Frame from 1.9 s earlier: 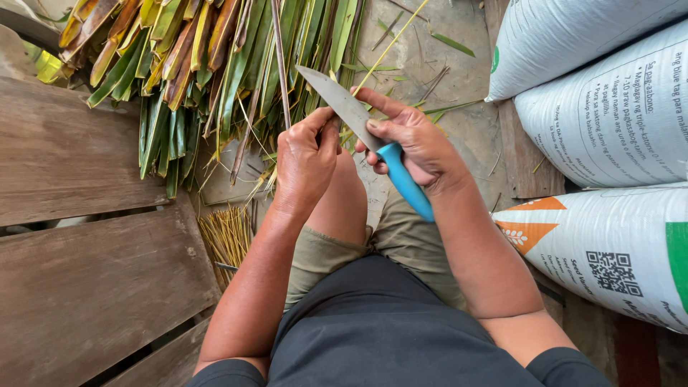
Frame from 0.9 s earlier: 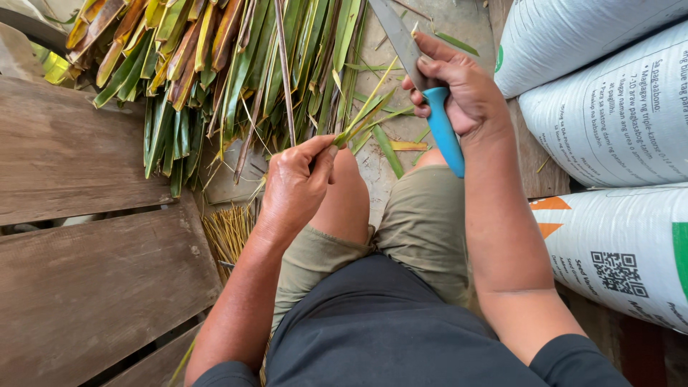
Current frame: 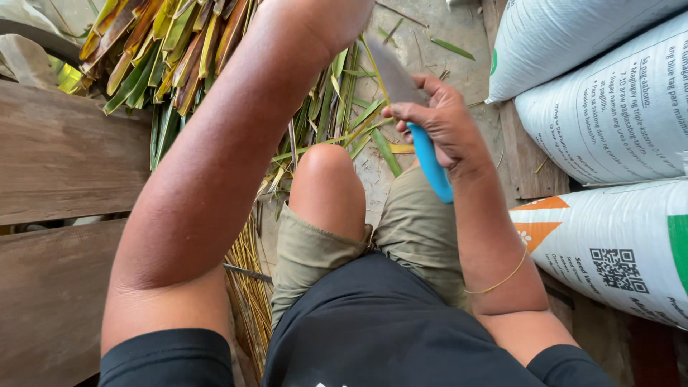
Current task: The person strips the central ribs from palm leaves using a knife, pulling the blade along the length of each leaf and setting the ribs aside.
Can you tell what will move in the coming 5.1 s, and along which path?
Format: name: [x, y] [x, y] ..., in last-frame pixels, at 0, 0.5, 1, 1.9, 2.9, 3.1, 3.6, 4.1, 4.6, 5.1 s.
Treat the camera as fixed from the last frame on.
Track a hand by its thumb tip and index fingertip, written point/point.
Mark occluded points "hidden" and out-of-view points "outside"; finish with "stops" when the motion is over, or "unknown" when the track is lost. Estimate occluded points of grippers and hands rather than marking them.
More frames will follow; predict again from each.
knife with blue handle: [411, 116] [396, 111] [381, 121] [374, 83] [365, 131] [371, 123] [421, 79] [485, 62] [438, 99] [444, 74]
green palm leaf with yellow rib: [382, 88] [381, 59] [374, 29] [362, 32] [356, 47] [361, 49] [383, 65] [410, 94] [404, 69] [390, 71]
right hand: [389, 110]/[399, 87] [376, 98]/[389, 86] [365, 115]/[371, 99] [365, 56]/[359, 37] [359, 120]/[340, 90] [366, 111]/[350, 83] [416, 67]/[404, 42] [479, 49]/[473, 20] [433, 89]/[417, 51] [442, 60]/[433, 22]

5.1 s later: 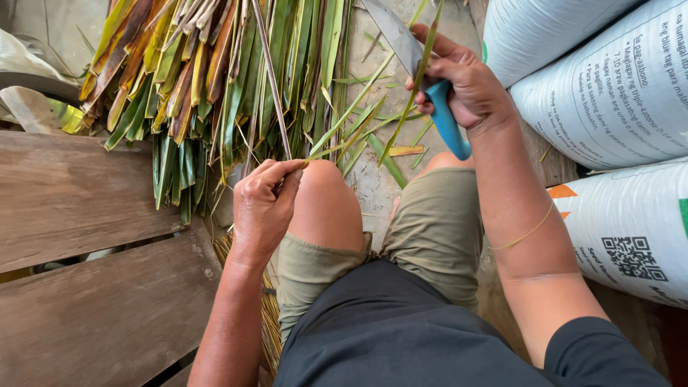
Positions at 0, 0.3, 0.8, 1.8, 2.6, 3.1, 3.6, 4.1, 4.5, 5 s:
knife with blue handle: [428, 78] [441, 57] [444, 56] [464, 46] [443, 77] [429, 99] [366, 100] [359, 125] [362, 112] [397, 55]
green palm leaf with yellow rib: [371, 84] [371, 82] [361, 87] [347, 105] [257, 172] [274, 70] [334, 54] [320, 67] [323, 66] [344, 69]
left hand: [298, 171]/[306, 164] [286, 180]/[293, 172] [269, 191]/[273, 181] [217, 241]/[221, 232] [149, 285]/[154, 279] [267, 136]/[274, 126] [312, 128]/[324, 127] [303, 133]/[319, 138] [301, 145]/[318, 149] [304, 163]/[314, 162]
right hand: [423, 66]/[411, 29] [437, 37]/outside [440, 35]/outside [462, 25]/[464, 16] unknown

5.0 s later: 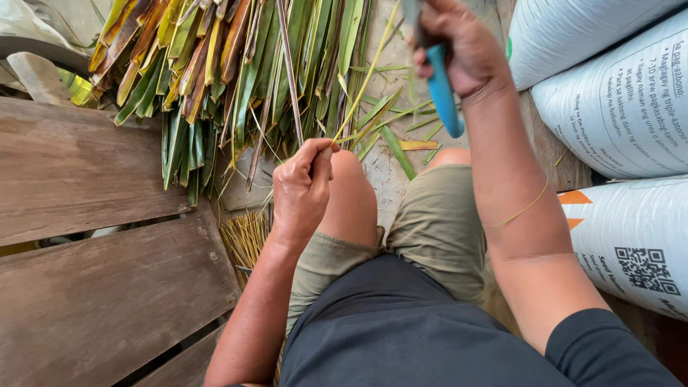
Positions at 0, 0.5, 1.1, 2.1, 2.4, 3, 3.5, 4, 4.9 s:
knife with blue handle: [429, 45] [414, 78] [441, 44] [455, 19] [417, 57] [402, 112] [419, 95] [439, 67] [495, 26]
green palm leaf with yellow rib: [376, 56] [369, 57] [373, 61] [340, 74] [361, 55] [392, 36] [404, 30] [391, 62] [384, 95]
left hand: [327, 151]/[337, 152] [329, 129]/[339, 128] [314, 151]/[323, 145] [280, 194]/[280, 172] [353, 78]/[341, 54] [359, 82]/[377, 73] [356, 102]/[372, 114] [334, 142]/[350, 149] [291, 215]/[305, 218]
right hand: [425, 21]/[417, 2] [413, 72]/[389, 22] [433, 17]/[429, 12] outside/[442, 1] [412, 33]/outside [395, 93]/[374, 57] [411, 77]/[397, 39] [436, 46]/[426, 5] [488, 3]/[488, 11]

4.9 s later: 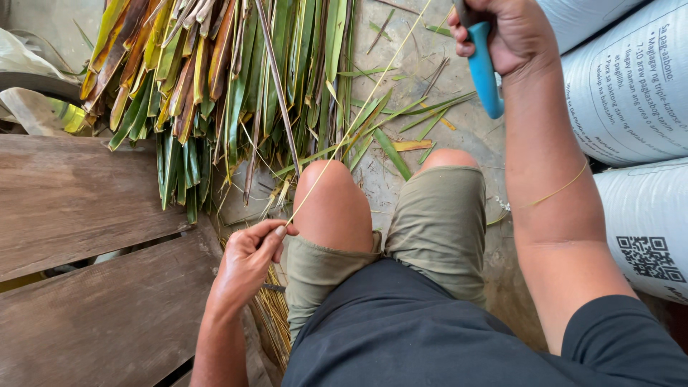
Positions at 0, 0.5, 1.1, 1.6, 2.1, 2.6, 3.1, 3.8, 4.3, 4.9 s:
knife with blue handle: [473, 24] [488, 10] [509, 12] [431, 80] [433, 74] [480, 32] [543, 22] [451, 77] [433, 50] [456, 104]
green palm leaf with yellow rib: [368, 101] [353, 117] [315, 132] [344, 118] [350, 123] [347, 131] [213, 202] outside [259, 363] hidden
left hand: [283, 228]/[298, 231] [258, 252]/[275, 256] [234, 257]/[251, 258] [262, 235]/[276, 242] [265, 248]/[277, 256] [247, 262]/[262, 266] [180, 282]/[194, 279] outside [256, 374]/[257, 368] [301, 284]/[298, 293]
right hand: [464, 1]/[465, 8] outside outside/[491, 0] [424, 64]/[407, 32] [426, 58]/[408, 27] [472, 9]/[468, 20] outside [437, 66]/[432, 44] [403, 31]/[403, 39] [444, 97]/[430, 80]

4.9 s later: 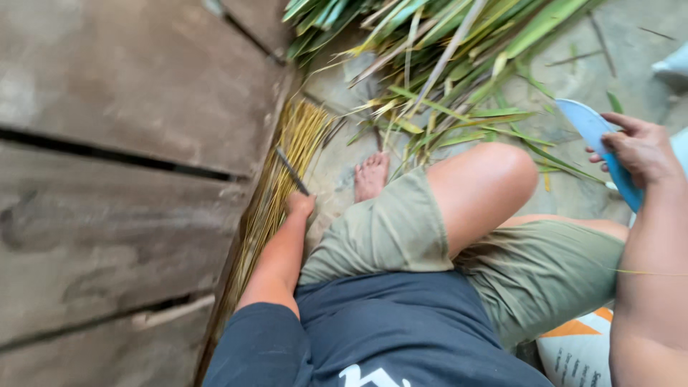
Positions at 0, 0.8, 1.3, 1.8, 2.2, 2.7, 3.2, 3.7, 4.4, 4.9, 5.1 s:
knife with blue handle: [604, 151] [565, 129] [571, 121] [591, 110] [567, 64] [643, 110] [642, 106] [641, 71] [604, 37] [651, 72] [654, 76]
dry brown palm leaf: [449, 52] [449, 52] [449, 52] [449, 52] [449, 52] [449, 52] outside [452, 9] outside [651, 33] [659, 36]
thin dark metal tool: [292, 174] [296, 159] [292, 113] [299, 108] [305, 103] stops
left hand: [318, 194]/[308, 199] [293, 184]/[293, 179] [289, 140]/[289, 133] [327, 97]/[324, 85] [607, 134]/[633, 112] [495, 43]/[489, 35] [424, 65]/[423, 58] [404, 65]/[412, 62] [607, 4]/[602, 13] [646, 46]/[639, 46] [664, 34]/[648, 54]
right hand: [603, 137]/[602, 114] [554, 120]/[536, 101] [569, 111]/[555, 93] [590, 103]/[574, 85] [575, 62]/[559, 41] [649, 109]/[635, 98] [643, 109]/[632, 105] [648, 50]/[644, 43] [623, 8]/outside [670, 43]/[669, 16] [671, 49]/[670, 21]

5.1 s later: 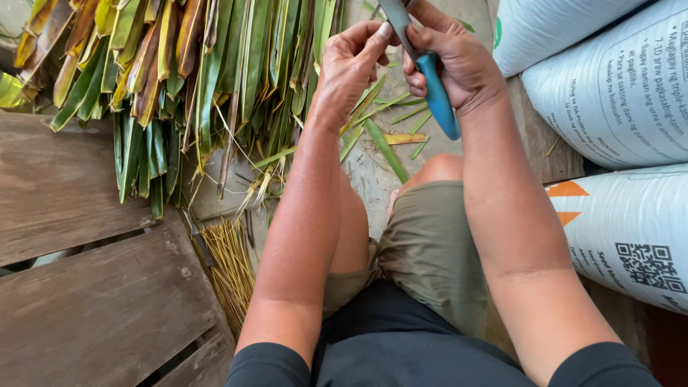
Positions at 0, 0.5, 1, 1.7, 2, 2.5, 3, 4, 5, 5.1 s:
knife with blue handle: [419, 54] [414, 59] [393, 61] [419, 49] [430, 46] [446, 58] [489, 74] [392, 80] stops
dry brown palm leaf: [396, 19] [366, 46] [360, 38] [340, 79] [336, 98] [347, 117] [307, 78] [334, 83] [318, 66] [322, 69]
left hand: [390, 28]/[398, 44] [376, 35]/[373, 61] [351, 47]/[348, 79] [314, 103]/[314, 125] [290, 146]/[292, 167] [264, 183]/[269, 196] [290, 103]/[298, 120] [345, 66]/[340, 86] [329, 57]/[337, 67] [330, 55]/[339, 68]
right hand: [408, 31]/[393, 4] [401, 43]/[388, 9] [379, 44]/[385, 45] [408, 22]/[410, 38] [425, 22]/[421, 36] [440, 42]/[438, 39] [482, 57]/[472, 43] [377, 68]/[362, 41] stops

